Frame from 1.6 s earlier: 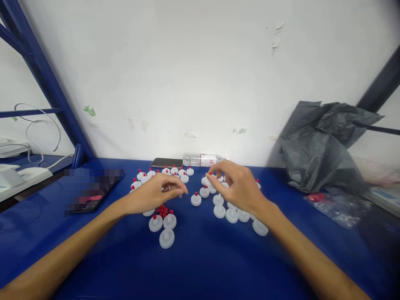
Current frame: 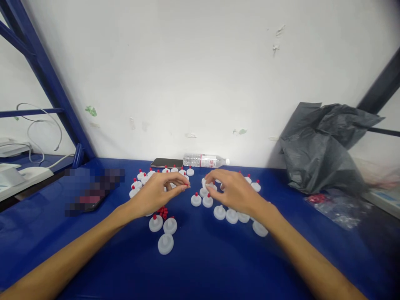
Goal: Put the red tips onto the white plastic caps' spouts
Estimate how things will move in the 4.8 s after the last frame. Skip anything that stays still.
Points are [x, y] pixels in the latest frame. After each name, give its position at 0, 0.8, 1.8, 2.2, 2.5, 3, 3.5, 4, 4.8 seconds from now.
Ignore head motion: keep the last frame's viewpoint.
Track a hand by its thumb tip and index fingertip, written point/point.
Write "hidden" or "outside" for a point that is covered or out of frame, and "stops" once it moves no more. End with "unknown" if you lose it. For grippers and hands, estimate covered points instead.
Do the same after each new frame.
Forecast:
white plastic cap: hidden [201, 191] [187, 198] [186, 198] [203, 186] [219, 194] stops
white plastic cap: hidden hidden hidden hidden hidden hidden [235, 193] [221, 179] [201, 198]
small red tip: [189, 185] [191, 188] hidden hidden hidden [219, 190] stops
small red tip: hidden hidden hidden hidden hidden hidden hidden [184, 198] [192, 197]
left hand: [189, 186]/[189, 188] [194, 189]/[192, 188] [189, 209]/[198, 202] [188, 213]/[197, 202] [189, 201]/[193, 194] [171, 219]/[175, 223] [170, 220]/[176, 223] [183, 199]/[183, 202] [196, 198]/[192, 200]

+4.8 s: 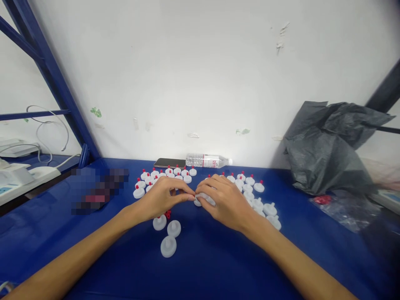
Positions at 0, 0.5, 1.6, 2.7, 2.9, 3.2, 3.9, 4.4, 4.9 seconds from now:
white plastic cap: [204, 197] [204, 196] [198, 194] [232, 194] [232, 194] [231, 191] [228, 187] stops
left hand: [198, 198]/[195, 200] [202, 200]/[196, 184] [196, 193]/[200, 192] [179, 190]/[185, 188] [178, 191]/[184, 190] [176, 191]/[181, 193] stops
right hand: [199, 195]/[193, 197] [197, 193]/[190, 197] [197, 193]/[193, 196] [232, 197]/[229, 194] [232, 199]/[227, 194] [228, 193]/[232, 198] [221, 188]/[242, 200] [228, 188]/[239, 201] [238, 182]/[238, 186]

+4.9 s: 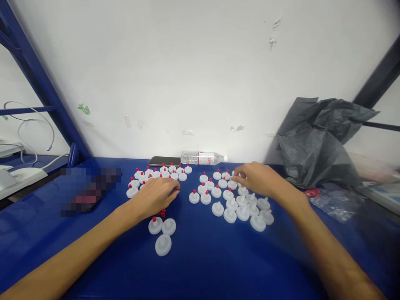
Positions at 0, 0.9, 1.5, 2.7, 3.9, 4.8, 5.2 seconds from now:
white plastic cap: [228, 195] [217, 176] [201, 192] [188, 197] [242, 188] [248, 191] [248, 191]
small red tip: hidden [185, 185] [192, 193] [186, 204] hidden hidden hidden
left hand: [173, 190]/[176, 193] [182, 182]/[184, 186] [190, 193]/[194, 194] [185, 217]/[197, 190] [159, 196]/[156, 201] [173, 180]/[181, 182] [180, 182]/[183, 183]
right hand: [233, 178]/[234, 183] [213, 178]/[211, 179] [195, 191]/[190, 194] [186, 202]/[181, 210] [240, 181]/[243, 185] unknown

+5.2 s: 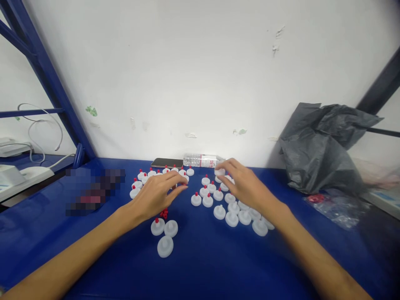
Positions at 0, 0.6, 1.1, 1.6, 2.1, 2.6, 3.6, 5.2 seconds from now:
white plastic cap: [220, 172] [198, 188] [196, 188] [189, 195] [189, 187] [241, 161] [244, 188] hidden
small red tip: [187, 185] [190, 187] [191, 185] [189, 188] [188, 191] [238, 157] hidden hidden
left hand: [182, 184]/[185, 185] [189, 186]/[190, 187] [190, 191]/[192, 170] [186, 204]/[194, 193] [188, 188]/[196, 187] [160, 186]/[158, 193] [156, 194]/[158, 201] unknown
right hand: [218, 175]/[212, 172] [202, 194]/[186, 199] [202, 193]/[182, 202] [199, 200]/[176, 212] [199, 198]/[175, 204] [238, 163]/[232, 155] [242, 184]/[243, 187] [198, 192]/[191, 196]

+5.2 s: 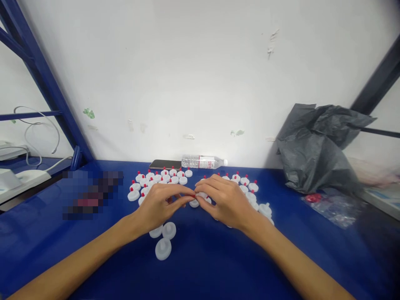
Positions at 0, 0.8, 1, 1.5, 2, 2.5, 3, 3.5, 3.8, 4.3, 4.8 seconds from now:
white plastic cap: [202, 195] [186, 200] [190, 197] [235, 182] [233, 182] hidden hidden hidden hidden hidden hidden
white plastic cap: hidden hidden hidden hidden [243, 188] [242, 187] [200, 199] [199, 197] [201, 198] [190, 201] [185, 203]
small red tip: hidden hidden [191, 200] [234, 177] hidden hidden hidden hidden hidden hidden hidden
small red tip: hidden hidden hidden hidden hidden hidden [191, 193] [191, 195] [193, 198] [189, 208] [191, 208]
right hand: [196, 194]/[190, 197] [188, 207]/[176, 212] [192, 199]/[183, 202] [234, 176]/[235, 179] [239, 182]/[238, 186] [240, 183]/[243, 187] [194, 198]/[189, 200] [194, 194]/[189, 195] [195, 194]/[189, 197] [191, 203]/[179, 210] [190, 206]/[175, 215]

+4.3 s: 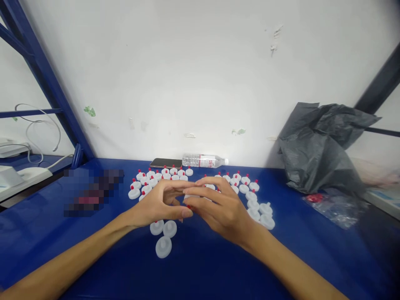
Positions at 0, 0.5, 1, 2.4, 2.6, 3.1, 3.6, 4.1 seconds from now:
white plastic cap: [190, 199] [186, 201] [192, 212] [194, 219] stops
white plastic cap: hidden hidden hidden [206, 195] [204, 191] [204, 195] [204, 195] [190, 201]
small red tip: hidden hidden hidden hidden hidden [197, 197] [197, 196] [189, 207]
left hand: [191, 218]/[199, 191] [195, 218]/[197, 208] [178, 184]/[178, 189] [163, 192]/[169, 197] [176, 183]/[182, 187] [193, 199]/[200, 199] [194, 197]/[197, 198] [192, 219]/[201, 199]
right hand: [192, 201]/[180, 209] [190, 205]/[175, 214] [187, 206]/[186, 208] [207, 198]/[208, 201] [204, 196]/[201, 198] [197, 196]/[194, 196] [197, 194]/[193, 195] [189, 208]/[180, 213]

